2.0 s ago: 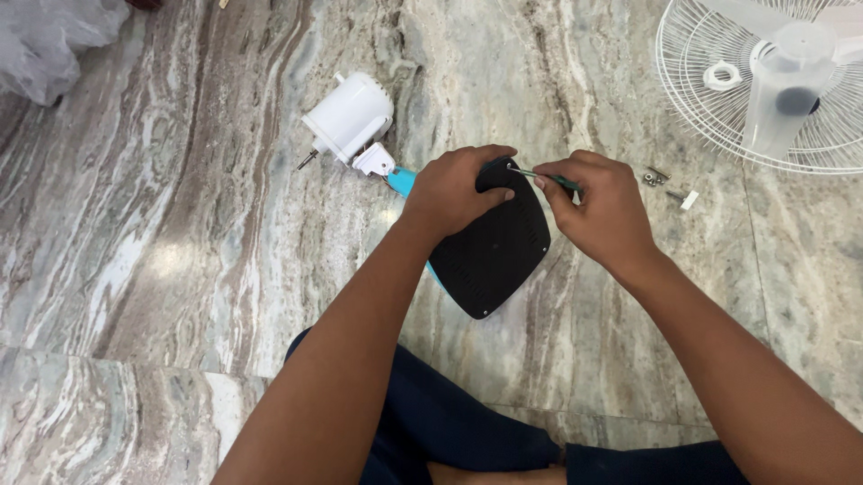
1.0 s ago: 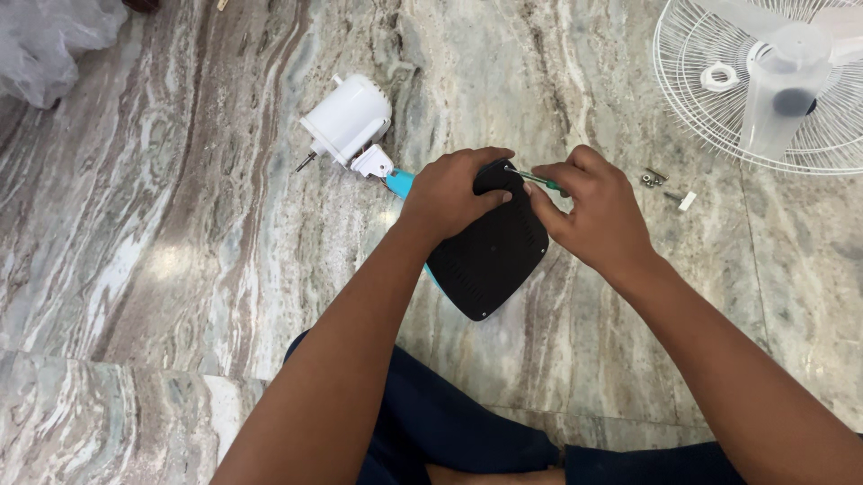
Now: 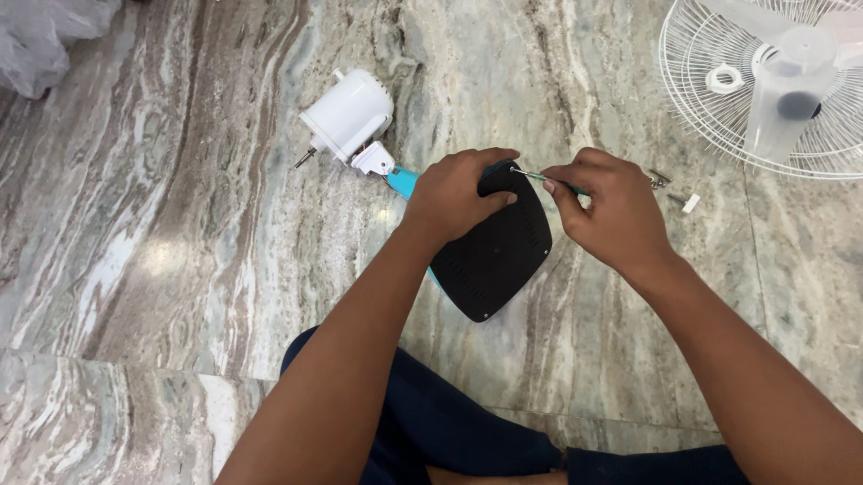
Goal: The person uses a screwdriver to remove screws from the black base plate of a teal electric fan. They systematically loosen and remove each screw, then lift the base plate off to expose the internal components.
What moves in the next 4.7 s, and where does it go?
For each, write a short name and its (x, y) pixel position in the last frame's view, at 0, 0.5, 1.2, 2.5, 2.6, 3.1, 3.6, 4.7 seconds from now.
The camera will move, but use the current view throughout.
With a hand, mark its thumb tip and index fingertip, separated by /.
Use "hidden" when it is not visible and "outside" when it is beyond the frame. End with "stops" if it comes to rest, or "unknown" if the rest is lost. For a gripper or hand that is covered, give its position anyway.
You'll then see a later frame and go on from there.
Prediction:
right hand: (551, 184)/(544, 174) (547, 187)/(539, 176) (546, 190)/(535, 182) (553, 191)/(532, 175) (556, 192)/(533, 174) (538, 199)/(533, 184) (554, 191)/(531, 172) (547, 191)/(541, 185)

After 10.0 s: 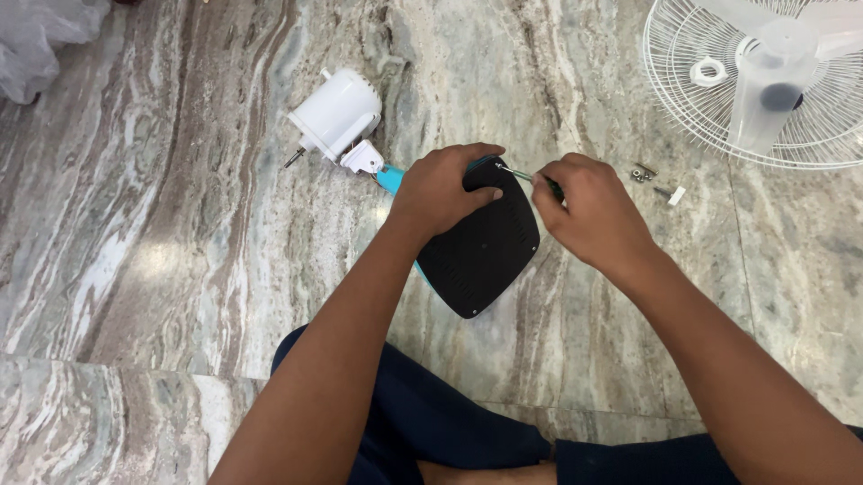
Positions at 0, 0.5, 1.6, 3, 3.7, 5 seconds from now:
right hand: (533, 185)/(537, 188) (535, 191)/(533, 184) (539, 183)/(539, 184) (535, 189)/(537, 178) (550, 179)/(535, 155) (508, 177)/(515, 171)

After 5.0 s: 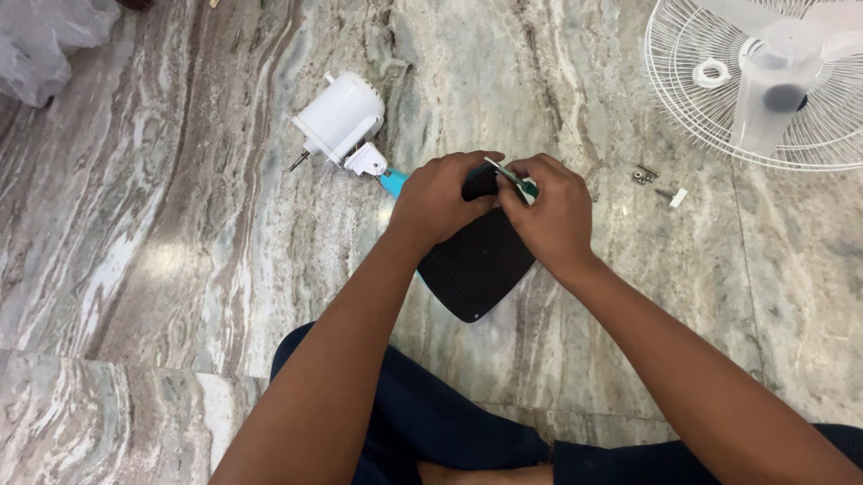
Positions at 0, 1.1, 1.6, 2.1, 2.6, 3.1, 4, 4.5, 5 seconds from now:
green screwdriver: (514, 179) (614, 187) (626, 176) (612, 200) (535, 224) (527, 220) (510, 206) (513, 205) (519, 204)
teal fan base with black plate: (475, 245) (479, 251) (480, 252) (467, 186) (458, 157) (446, 122) (452, 126) (456, 130) (463, 134)
white fan motor: (340, 117) (340, 117) (340, 117) (320, 132) (321, 113) (353, 98) stops
small silver screw: (475, 317) (475, 322) (477, 326) (462, 259) (470, 222) (476, 190) (476, 189) (478, 193) (482, 197)
left hand: (494, 203)/(500, 160) (495, 210)/(497, 162) (496, 211)/(500, 163) (477, 144)/(482, 92) (463, 200)/(431, 188) (436, 159)/(435, 162) (439, 149)/(440, 151) (447, 154)/(443, 156) (459, 160)/(446, 156)
right hand: (503, 180)/(510, 174) (608, 203)/(603, 196) (608, 188)/(610, 180) (591, 210)/(590, 186) (550, 239)/(531, 221) (534, 221)/(535, 224) (526, 212)/(521, 206) (529, 208)/(523, 204) (537, 203)/(530, 204)

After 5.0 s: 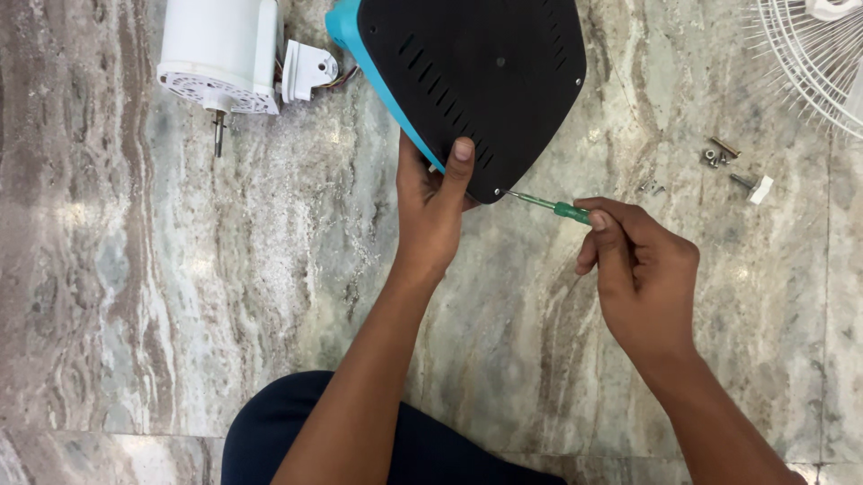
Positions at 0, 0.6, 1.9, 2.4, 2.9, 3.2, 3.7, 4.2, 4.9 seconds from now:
green screwdriver: (560, 209) (554, 212) (542, 220) (536, 224) (535, 228) (532, 227) (528, 228) (537, 235) (539, 234)
teal fan base with black plate: (467, 74) (467, 79) (486, 65) (503, 74) (502, 74) (502, 76) (501, 79) (501, 91) (497, 88)
small silver screw: (496, 191) (496, 191) (496, 199) (490, 211) stops
left hand: (465, 140)/(430, 102) (465, 140)/(427, 103) (485, 144)/(459, 111) (499, 146)/(476, 147) (495, 146)/(472, 154) (498, 146)/(474, 149) (496, 147)/(473, 153) stops
right hand: (594, 215)/(576, 206) (584, 219)/(569, 208) (561, 230)/(548, 219) (560, 244)/(543, 219) (559, 242)/(540, 225) (545, 244)/(534, 216) (550, 246)/(535, 228) (556, 252)/(536, 227) (538, 246)/(532, 217)

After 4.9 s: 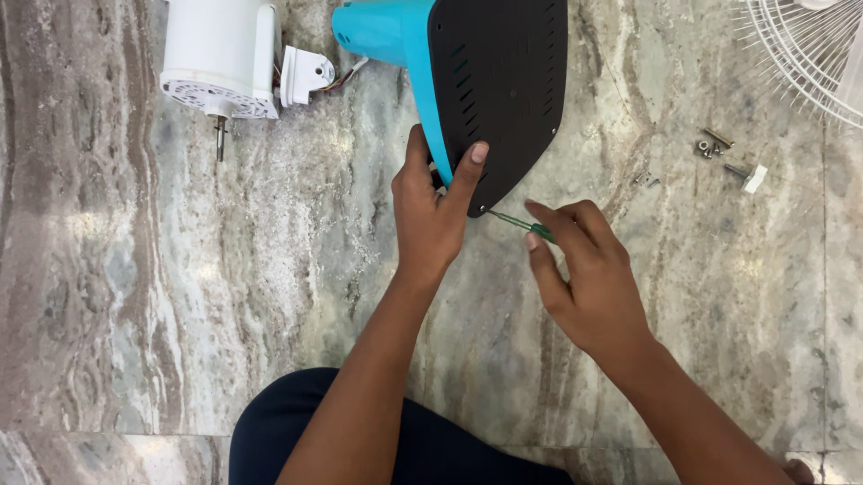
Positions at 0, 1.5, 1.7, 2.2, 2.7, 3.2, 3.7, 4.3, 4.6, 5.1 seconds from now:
green screwdriver: (534, 228) (529, 239) (529, 238) (528, 239) (521, 228) (522, 230) (533, 240) (516, 228) (526, 238) (534, 237)
right hand: (534, 240)/(527, 211) (521, 238)/(523, 237) (522, 238)/(524, 237) (538, 253)/(522, 233) (539, 251)/(517, 222) (538, 248)/(520, 224) (526, 251)/(524, 226) (528, 246)/(513, 225) (529, 240)/(523, 234) (547, 248)/(517, 224)

